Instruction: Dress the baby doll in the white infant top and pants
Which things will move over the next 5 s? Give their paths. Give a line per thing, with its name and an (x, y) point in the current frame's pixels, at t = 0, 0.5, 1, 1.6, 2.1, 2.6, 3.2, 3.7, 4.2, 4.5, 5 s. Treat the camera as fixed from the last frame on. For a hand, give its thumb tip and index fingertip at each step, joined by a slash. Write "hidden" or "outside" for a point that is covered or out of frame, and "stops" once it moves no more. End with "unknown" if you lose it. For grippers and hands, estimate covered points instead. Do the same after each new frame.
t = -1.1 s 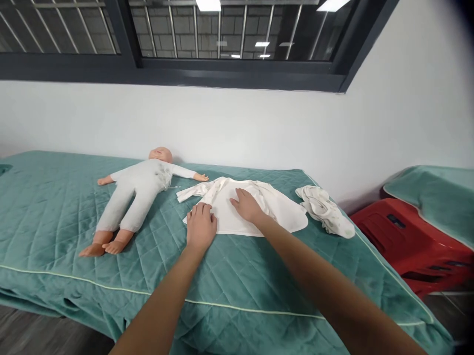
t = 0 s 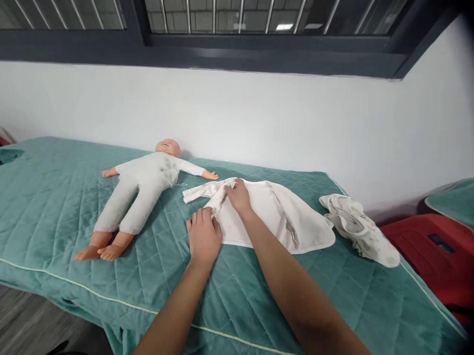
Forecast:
left hand: (212, 219)/(212, 211) (217, 217)/(222, 213) (205, 184)/(197, 183) (203, 189)/(203, 179) (213, 203)/(215, 200) (216, 233)/(226, 224) (210, 232)/(221, 224) (250, 235)/(249, 238) (229, 217)/(229, 224) (201, 220)/(193, 213) (219, 223)/(221, 218)
right hand: (228, 184)/(232, 177) (235, 182)/(236, 178) (239, 191)/(239, 183) (242, 190)/(239, 182) (244, 190)/(243, 181) (240, 190)/(243, 184) (243, 188)/(244, 185) (247, 186)/(246, 182) (245, 185)/(244, 181) (237, 185)/(233, 183) (228, 195)/(229, 182)

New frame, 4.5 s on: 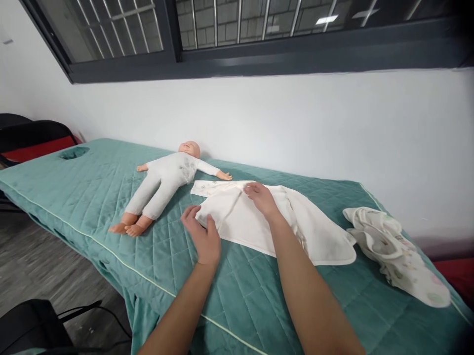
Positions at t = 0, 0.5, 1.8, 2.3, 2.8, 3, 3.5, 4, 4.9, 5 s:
white patterned infant top: (264, 220) (263, 220) (264, 217) (271, 219) (275, 222) (270, 222) (262, 219) stops
left hand: (207, 215)/(201, 207) (225, 221)/(228, 217) (227, 223)/(232, 219) (253, 239)/(256, 239) (256, 229)/(253, 237) (259, 213)/(257, 210) (267, 211)/(264, 206) (269, 212)/(267, 211) (270, 214)/(270, 214) (270, 214)/(269, 214)
right hand: (247, 187)/(245, 185) (239, 196)/(241, 184) (259, 244)/(257, 223) (315, 211)/(319, 215) (320, 217)/(314, 211) (311, 233)/(293, 220) (331, 229)/(341, 235) (356, 214)/(359, 211) (355, 218)/(363, 207) (356, 216)/(364, 211)

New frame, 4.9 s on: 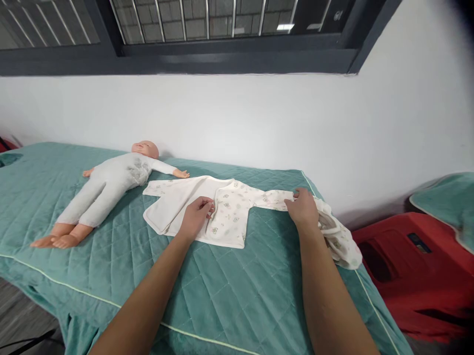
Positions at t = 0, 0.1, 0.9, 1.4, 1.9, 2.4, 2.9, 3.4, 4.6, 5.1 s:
left hand: (212, 203)/(214, 203) (212, 203)/(214, 203) (213, 203)/(214, 204) (213, 203)/(214, 203) (213, 203)/(214, 204) (211, 204)/(213, 206) (225, 226)/(227, 224) (247, 244)/(255, 239) (256, 247)/(261, 243) (254, 240)/(253, 230)
right hand: (288, 198)/(295, 189) (288, 196)/(295, 192) (292, 196)/(293, 182) (288, 203)/(288, 191) (237, 207)/(241, 195) (263, 200)/(271, 192) (237, 195)/(237, 190) (232, 208)/(230, 198) (266, 197)/(265, 190) (253, 196)/(249, 189)

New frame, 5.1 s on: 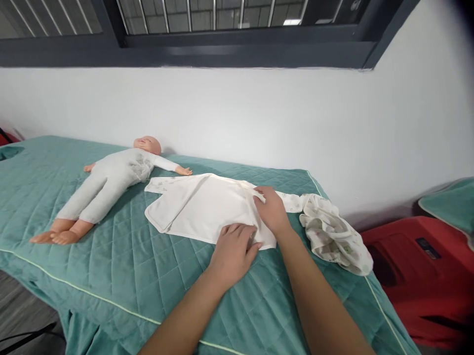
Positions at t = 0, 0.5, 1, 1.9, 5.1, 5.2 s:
white patterned infant top: (218, 208) (218, 208) (218, 208) (219, 209) (205, 208) (205, 208)
baby doll: (121, 171) (121, 171) (121, 171) (121, 171) (222, 193) (223, 195)
left hand: (260, 242)/(259, 231) (259, 220)/(253, 213) (254, 220)/(259, 219) (251, 216)/(256, 215) (199, 186)/(212, 187) (200, 187)/(209, 186)
right hand: (258, 196)/(254, 188) (257, 195)/(253, 189) (246, 195)/(249, 191) (257, 184)/(254, 183) (225, 156)/(234, 158) (225, 158)/(232, 160)

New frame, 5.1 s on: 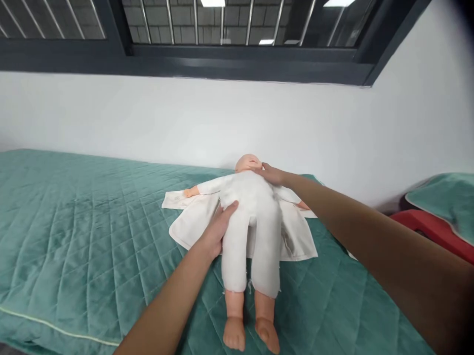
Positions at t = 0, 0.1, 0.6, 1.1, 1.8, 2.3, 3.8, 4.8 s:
white patterned infant top: (243, 225) (243, 225) (237, 224) (225, 225) (230, 227) (228, 227) (248, 222) (253, 215)
baby doll: (250, 205) (252, 207) (252, 208) (253, 210) (265, 217) (264, 217) hidden (250, 222)
left hand: (239, 202)/(241, 200) (240, 202)/(239, 199) (214, 200)/(213, 198) (206, 199)/(206, 199) (189, 199)/(192, 195) (206, 200)/(209, 201) (219, 186)/(218, 189) (228, 231)/(233, 223)
right hand: (250, 168)/(253, 168) (250, 169)/(251, 170) (227, 175)/(224, 169) (212, 190)/(209, 186) (212, 199)/(219, 193) (212, 200)/(218, 194) unknown

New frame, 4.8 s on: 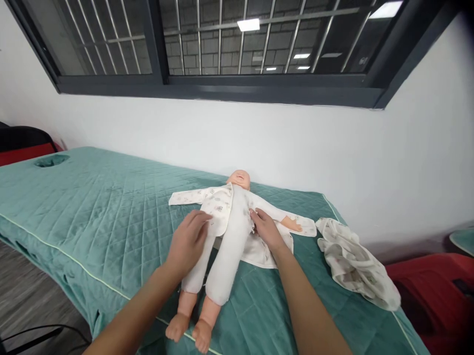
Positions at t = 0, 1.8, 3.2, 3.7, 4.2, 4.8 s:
white patterned infant top: (231, 215) (237, 213) (242, 215) (239, 215) (238, 213) (230, 214)
left hand: (208, 224)/(215, 219) (279, 214)/(285, 214) (273, 218)/(273, 212) (272, 218)/(271, 216) (257, 199)/(254, 197) (251, 201)/(256, 187)
right hand: (250, 209)/(251, 218) (249, 216)/(244, 207) (328, 205)/(324, 215) (289, 194)/(286, 203) (263, 200)/(266, 190) (232, 213)/(228, 205)

